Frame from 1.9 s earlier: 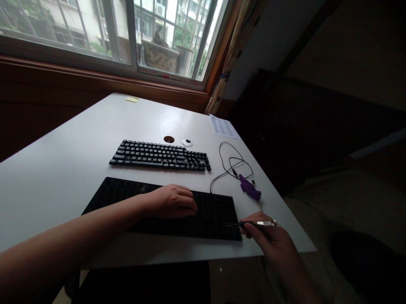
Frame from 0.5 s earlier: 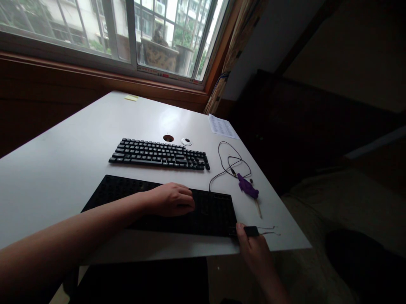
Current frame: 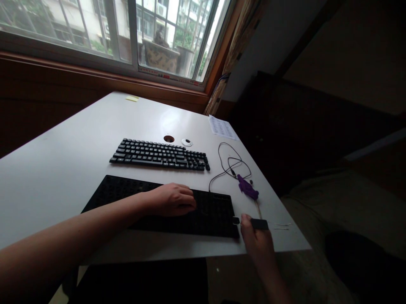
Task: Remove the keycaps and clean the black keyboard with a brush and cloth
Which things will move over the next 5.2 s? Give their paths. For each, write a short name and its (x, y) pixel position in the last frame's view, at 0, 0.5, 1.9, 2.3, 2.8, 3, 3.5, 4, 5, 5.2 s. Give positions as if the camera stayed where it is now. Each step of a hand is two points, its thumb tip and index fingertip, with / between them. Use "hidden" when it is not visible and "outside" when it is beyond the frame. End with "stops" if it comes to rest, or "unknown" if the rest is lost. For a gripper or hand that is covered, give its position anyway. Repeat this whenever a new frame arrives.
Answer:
black keycap puller with wire loop: (259, 225) (221, 197) (212, 201) (216, 201) (212, 201) (210, 201) (229, 182) (217, 168) (211, 167) (211, 167)
small black keycap: (236, 220) (193, 194) (192, 196) (196, 193) (196, 195) (196, 195) (214, 175) (209, 169) stops
left hand: (194, 209)/(196, 210) (195, 202)/(197, 194) (189, 193)/(190, 189) (192, 193)/(191, 188) (193, 200)/(193, 193) (193, 200)/(193, 193) (193, 189)/(193, 188) stops
right hand: (242, 215)/(241, 232) (206, 190)/(206, 209) (199, 201)/(195, 197) (206, 198)/(206, 196) (201, 199)/(199, 194) (201, 199)/(198, 193) (216, 180)/(215, 177) (212, 170)/(210, 168) stops

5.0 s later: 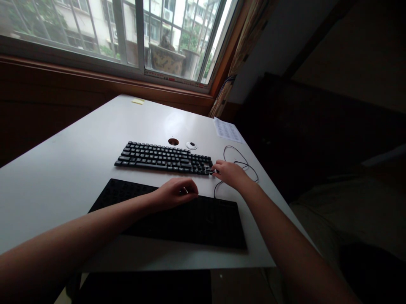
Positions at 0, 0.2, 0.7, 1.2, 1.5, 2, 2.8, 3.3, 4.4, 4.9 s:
black keycap puller with wire loop: (216, 171) (216, 171) (215, 171) (215, 171) (215, 171) (218, 172) (216, 173) (217, 175) (210, 177) (209, 178)
right hand: (215, 174)/(214, 172) (215, 173)/(214, 172) (213, 174)/(212, 172) (213, 174)/(211, 172) (212, 174)/(211, 172) (214, 173)/(212, 170) (212, 174)/(210, 172) (212, 173)/(209, 170) (205, 177)/(200, 171) (203, 177)/(199, 172)

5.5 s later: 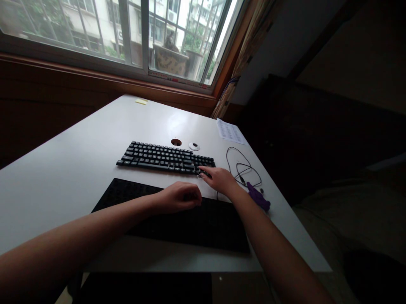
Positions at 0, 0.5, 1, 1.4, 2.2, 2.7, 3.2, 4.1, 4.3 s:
black keycap puller with wire loop: (209, 176) (206, 176) (209, 175) (235, 184) (243, 211) (246, 211) (247, 209) (251, 202) (252, 203)
left hand: (198, 204)/(199, 204) (198, 205)/(200, 204) (197, 204)/(199, 205) (197, 206)/(199, 206) (195, 193)/(197, 194) (143, 173)/(147, 170) (102, 225)/(113, 189) (109, 222)/(118, 191) (109, 222)/(118, 192)
right hand: (202, 175)/(199, 168) (203, 176)/(198, 168) (205, 175)/(200, 166) (229, 181)/(225, 175) (236, 206)/(233, 200) (235, 209)/(235, 202) (237, 205)/(237, 200) (247, 202)/(246, 194) (249, 202)/(248, 193)

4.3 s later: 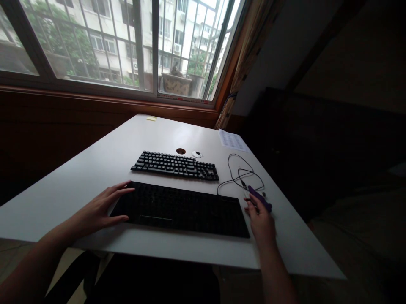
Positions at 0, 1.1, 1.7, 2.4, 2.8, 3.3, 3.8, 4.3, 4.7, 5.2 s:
black keycap puller with wire loop: (253, 205) (245, 204) stops
purple cloth: (260, 198) (260, 198) (254, 203) (217, 193) (181, 194) (164, 178) (159, 178) (158, 176) (155, 180) (155, 186)
thin wooden-handled brush: (261, 206) (261, 206) (261, 206) (261, 206) (261, 206) (261, 206) (261, 205) (245, 195) (171, 175) (165, 174)
left hand: (124, 215)/(133, 190) (125, 215)/(133, 192) (126, 217)/(132, 188) (131, 192)/(136, 188) (176, 197)/(179, 194) (155, 168)/(158, 167) (154, 167)/(156, 166) (154, 168)/(155, 167) (148, 175)/(152, 174) (150, 199)/(162, 186)
right hand: (249, 203)/(249, 196) (263, 211)/(261, 203) (259, 211)/(258, 206) (231, 199)/(230, 194) (189, 200)/(188, 196) (267, 208)/(270, 207) (268, 219)/(273, 225) (257, 212)/(263, 216) (177, 182)/(173, 189) (165, 185)/(169, 192)

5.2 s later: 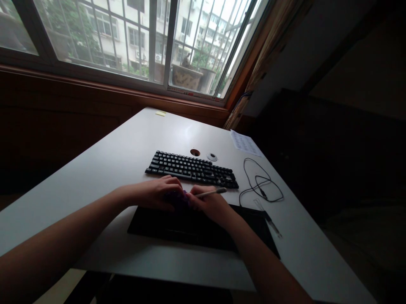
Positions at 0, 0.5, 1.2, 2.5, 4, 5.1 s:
purple cloth: (182, 199) (193, 204) (187, 199) (191, 202) (213, 210) (217, 211)
thin wooden-handled brush: (208, 193) (239, 199) (222, 197) (233, 204) (306, 225) (296, 215)
right hand: (188, 195)/(191, 203) (213, 203)/(214, 207) (197, 197)/(202, 205) (203, 200)/(208, 209) (245, 204)/(246, 215) (243, 200)/(242, 212)

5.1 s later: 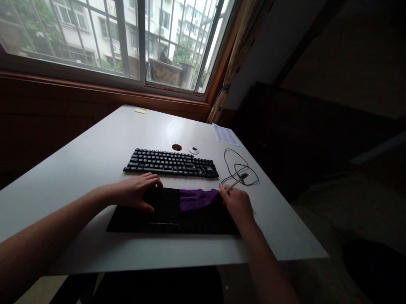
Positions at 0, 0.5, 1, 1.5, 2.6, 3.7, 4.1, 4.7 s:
purple cloth: (198, 199) (186, 199) (180, 198) (175, 194) stops
thin wooden-handled brush: (233, 185) (203, 179) (199, 177) (196, 177) (191, 179) (191, 184) stops
right hand: (220, 186)/(220, 198) (191, 184)/(196, 195) (183, 185)/(187, 196) (178, 183)/(181, 192) stops

